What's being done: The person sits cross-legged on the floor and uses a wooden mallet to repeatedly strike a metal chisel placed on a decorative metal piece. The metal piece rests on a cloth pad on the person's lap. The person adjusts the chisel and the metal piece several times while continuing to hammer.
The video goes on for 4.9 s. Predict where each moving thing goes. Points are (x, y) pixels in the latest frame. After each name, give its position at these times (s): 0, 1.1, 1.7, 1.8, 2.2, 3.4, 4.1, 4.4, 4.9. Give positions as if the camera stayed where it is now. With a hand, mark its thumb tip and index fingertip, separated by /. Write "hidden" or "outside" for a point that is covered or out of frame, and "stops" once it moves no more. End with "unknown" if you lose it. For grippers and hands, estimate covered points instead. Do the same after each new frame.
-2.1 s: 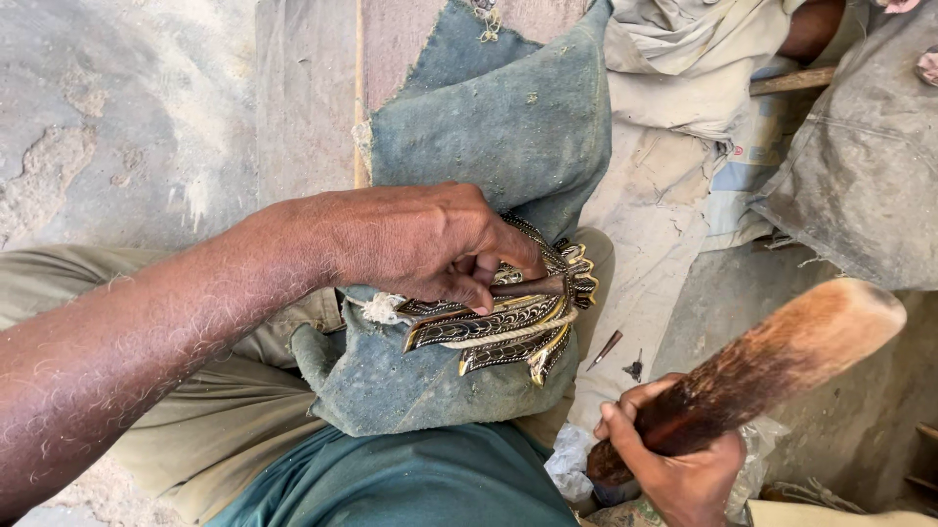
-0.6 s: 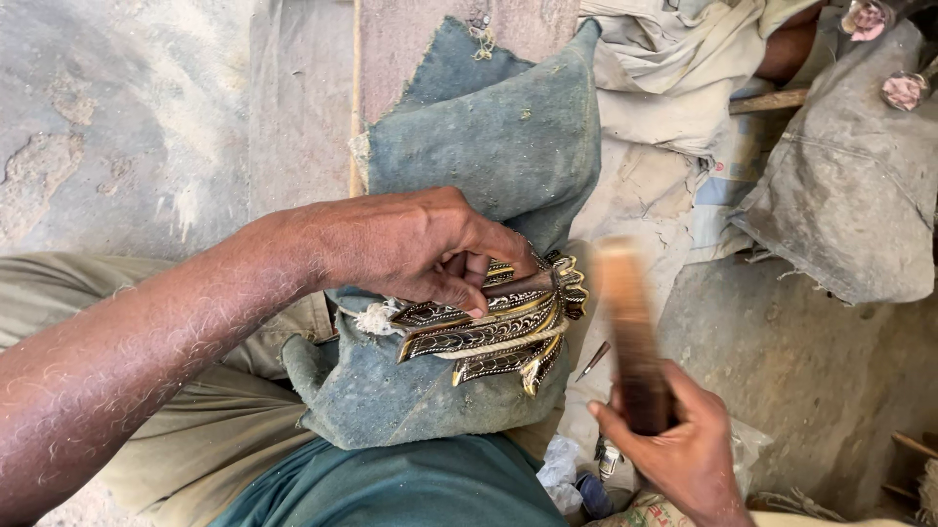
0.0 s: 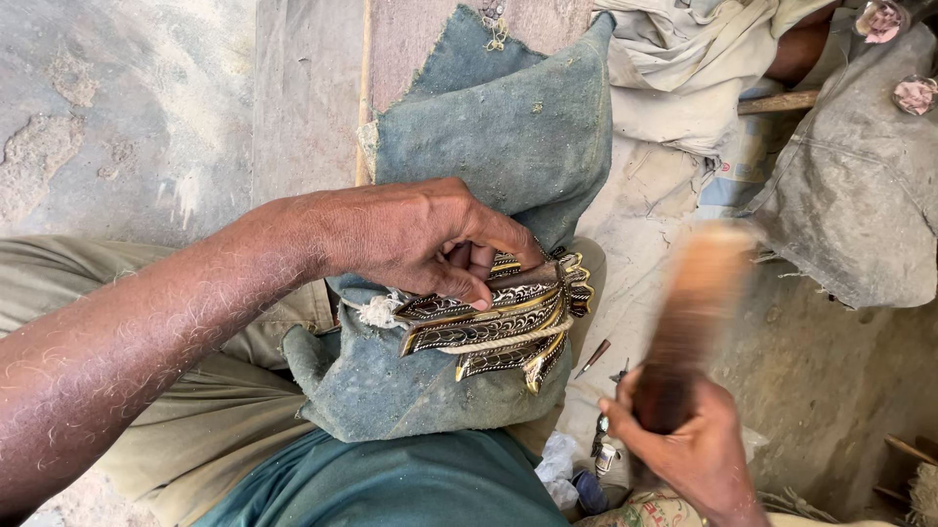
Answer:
wooden mallet stick: (686, 340) (663, 274) (633, 392) (633, 392) (596, 379) (707, 376) (738, 357) (732, 356) (673, 338)
metal chisel: (520, 278) (506, 233) (516, 290) (517, 292) (514, 304) (518, 295) (515, 286) (516, 283) (507, 270)
left hand: (487, 312)/(545, 270) (494, 274)/(522, 219) (482, 328)/(528, 294) (481, 330)/(527, 298) (477, 334)/(537, 300) (481, 328)/(537, 292) (480, 323)/(537, 288) (480, 318)/(540, 279) (477, 307)/(532, 272)
right hand: (602, 411)/(622, 378) (687, 341)/(712, 274) (571, 442)/(597, 398) (568, 441)/(596, 399) (573, 430)/(597, 405) (603, 398)/(631, 383) (620, 389)/(635, 379) (619, 387)/(643, 375) (611, 379)/(632, 361)

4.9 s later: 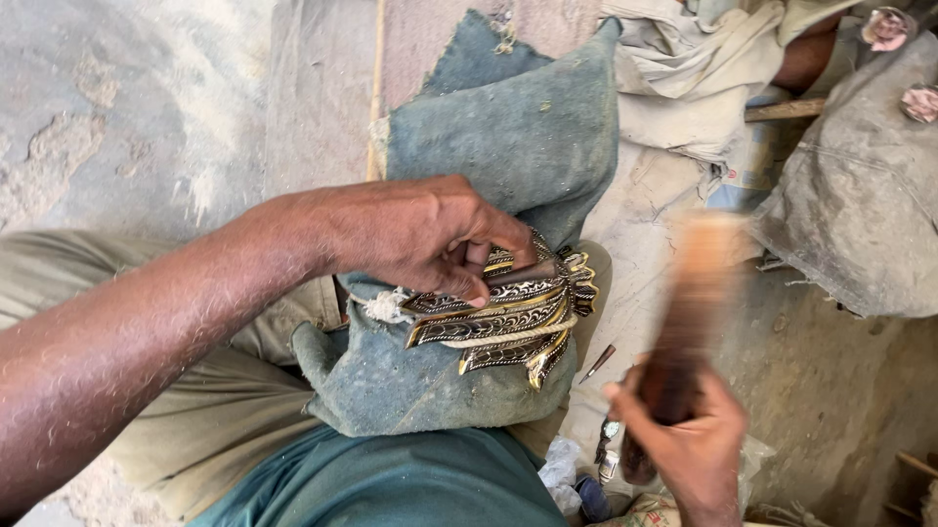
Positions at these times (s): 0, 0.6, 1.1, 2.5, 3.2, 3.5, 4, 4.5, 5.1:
wooden mallet stick: (683, 348) (762, 358) (605, 352) (617, 332) (769, 358) (668, 346) (756, 363) (729, 331) (629, 347)
left hand: (487, 308)/(543, 276) (487, 311)/(532, 276) (482, 319)/(536, 287) (486, 319)/(539, 290) (488, 310)/(532, 279) (491, 316)/(539, 282) (487, 318)/(529, 287) (489, 316)/(530, 286) (493, 291)/(491, 272)
right hand: (619, 388)/(641, 371) (641, 418)/(684, 372) (593, 419)/(615, 392) (631, 384)/(654, 349) (633, 386)/(681, 358) (622, 389)/(643, 365) (628, 382)/(669, 358) (631, 384)/(652, 351) (603, 386)/(621, 358)

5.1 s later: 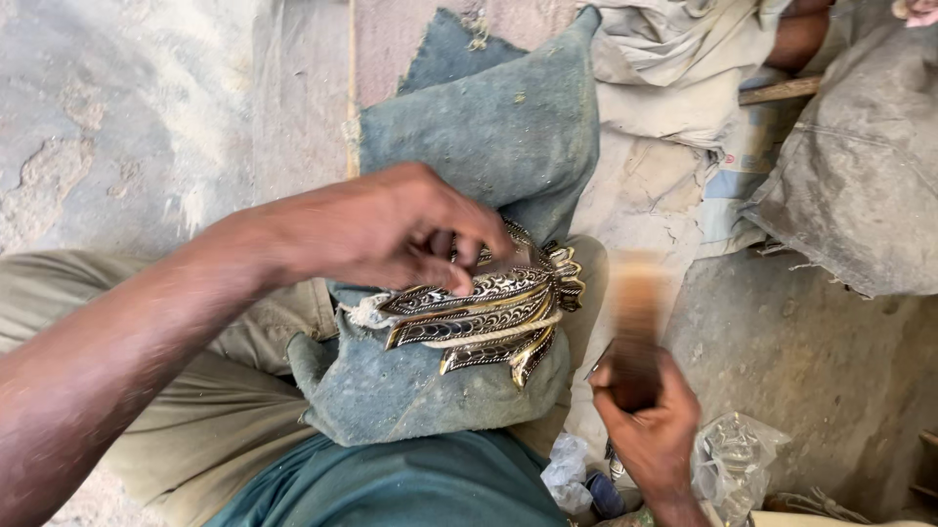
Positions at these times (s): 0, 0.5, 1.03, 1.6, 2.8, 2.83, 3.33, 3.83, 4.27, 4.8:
wooden mallet stick: (636, 344) (668, 330) (808, 344) (683, 289) (509, 401) (514, 401) (759, 275) (638, 67) (624, 77) (681, 1)
metal chisel: (498, 263) (535, 250) (541, 255) (535, 268) (300, 264) (321, 255) (466, 186) (463, 183) (478, 182) (475, 176)
left hand: (486, 288)/(485, 270) (512, 288)/(536, 246) (516, 289)/(561, 247) (506, 295)/(556, 263) (331, 295)/(313, 271) (351, 292)/(336, 270) (495, 216)/(472, 202) (498, 211)/(470, 209) (504, 211)/(472, 210) (504, 214)/(480, 206)
right hand: (610, 385)/(628, 355) (599, 390)/(623, 347) (674, 345)/(712, 324) (657, 345)/(672, 316) (497, 412)/(510, 365) (497, 410)/(507, 361) (643, 331)/(672, 292) (698, 93)/(684, 37) (703, 87)/(664, 67) (711, 101)/(686, 69)

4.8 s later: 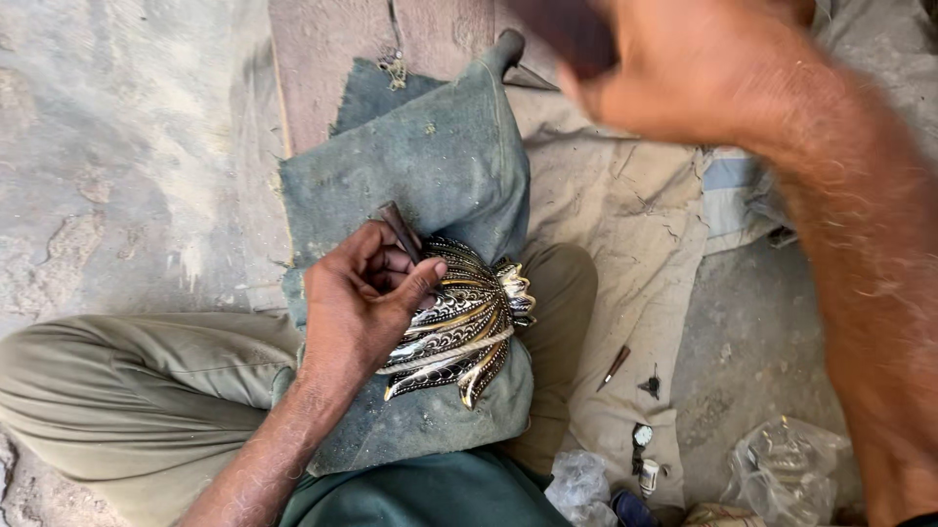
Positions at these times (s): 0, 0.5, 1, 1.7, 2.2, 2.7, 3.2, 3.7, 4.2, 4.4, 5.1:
wooden mallet stick: (564, 29) (528, 87) (582, 77) (645, 53) (637, 171) (757, 307) (640, 337) (578, 373) (575, 379) (599, 365) (781, 353)
metal chisel: (405, 237) (411, 249) (417, 252) (414, 238) (398, 238) (529, 283) (535, 302) (533, 312) (378, 282) (416, 298) (471, 338)
left hand: (440, 268)/(415, 265) (447, 274)/(411, 272) (447, 274)/(413, 273) (446, 270)/(415, 272) (432, 274)/(417, 259) (514, 306)/(543, 264) (519, 327)/(555, 290) (514, 309)/(558, 302) (394, 334)/(391, 290) (417, 344)/(419, 298) (459, 370)/(482, 324)
right hand: (624, 120)/(591, 92) (664, 115)/(644, 70) (662, 164)/(628, 129) (611, 102)/(631, 101) (617, 285)/(629, 261) (630, 379)/(659, 355) (604, 394)/(619, 378) (548, 415)/(560, 401) (544, 405)/(555, 389) (564, 403)/(577, 371) (642, 410)/(662, 391)

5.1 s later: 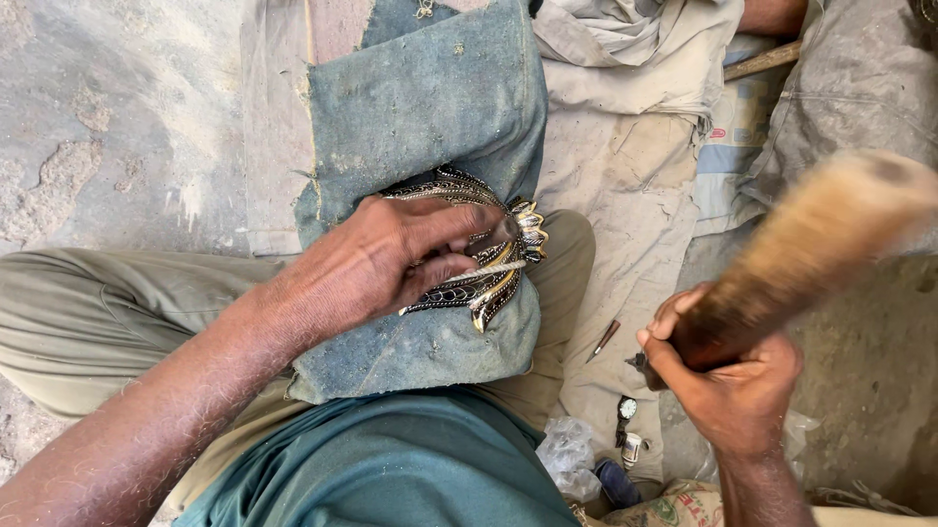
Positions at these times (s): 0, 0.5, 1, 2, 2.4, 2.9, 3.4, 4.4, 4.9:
wooden mallet stick: (784, 266) (671, 245) (624, 260) (627, 254) (626, 260) (633, 259) (771, 217) (629, 271) (655, 271)
metal chisel: (491, 237) (493, 234) (492, 237) (493, 235) (489, 243) (487, 242) (485, 243) (481, 255) (477, 254)
left hand: (477, 271)/(503, 222) (478, 269)/(507, 218) (477, 269)/(508, 218) (476, 268)/(508, 219) (471, 276)/(502, 222) (477, 271)/(508, 220) (469, 273)/(498, 218) (461, 281)/(496, 235) (460, 281)/(494, 232)
right hand: (646, 334)/(668, 311) (659, 300)/(671, 266) (667, 299)/(671, 272) (663, 297)/(669, 261) (677, 290)/(675, 257) (678, 295)/(690, 255) (674, 290)/(690, 253) (664, 306)/(676, 270) (669, 304)/(668, 268)

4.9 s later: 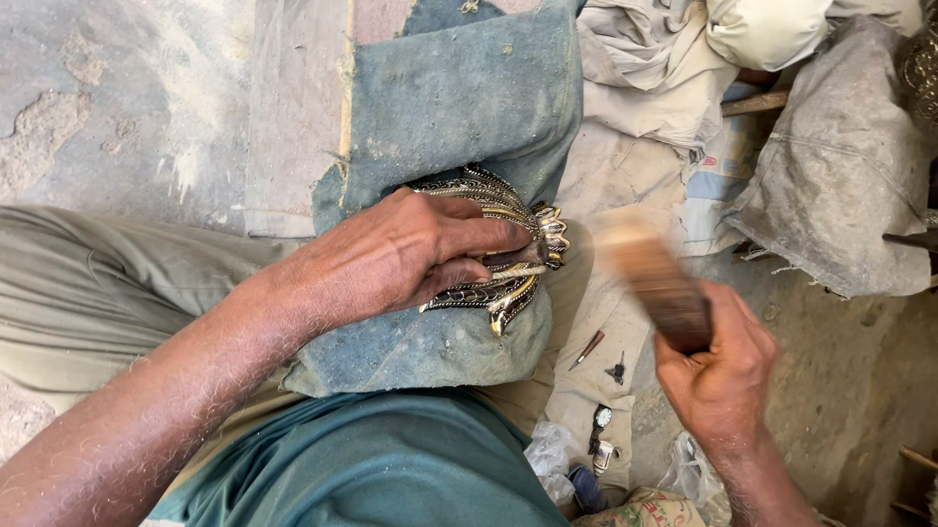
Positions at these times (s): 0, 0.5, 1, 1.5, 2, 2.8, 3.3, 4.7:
wooden mallet stick: (660, 290) (687, 269) (659, 287) (627, 277) (687, 264) (634, 273) (723, 266) (683, 251)
metal chisel: (513, 256) (508, 254) (512, 254) (510, 251) (503, 250) (498, 252) (497, 252) (498, 239)
left hand: (492, 281)/(532, 236) (485, 278)/(528, 234) (487, 277)/(533, 232) (489, 273)/(534, 228) (484, 272)/(520, 228) (484, 278)/(518, 232) (478, 278)/(514, 236) (483, 271)/(508, 232)
right hand: (668, 322)/(674, 289) (660, 307)/(677, 282) (661, 316)/(670, 287) (662, 308)/(672, 276) (664, 307)/(675, 282) (657, 319)/(674, 286) (657, 320)/(671, 283) (652, 308)/(673, 288)

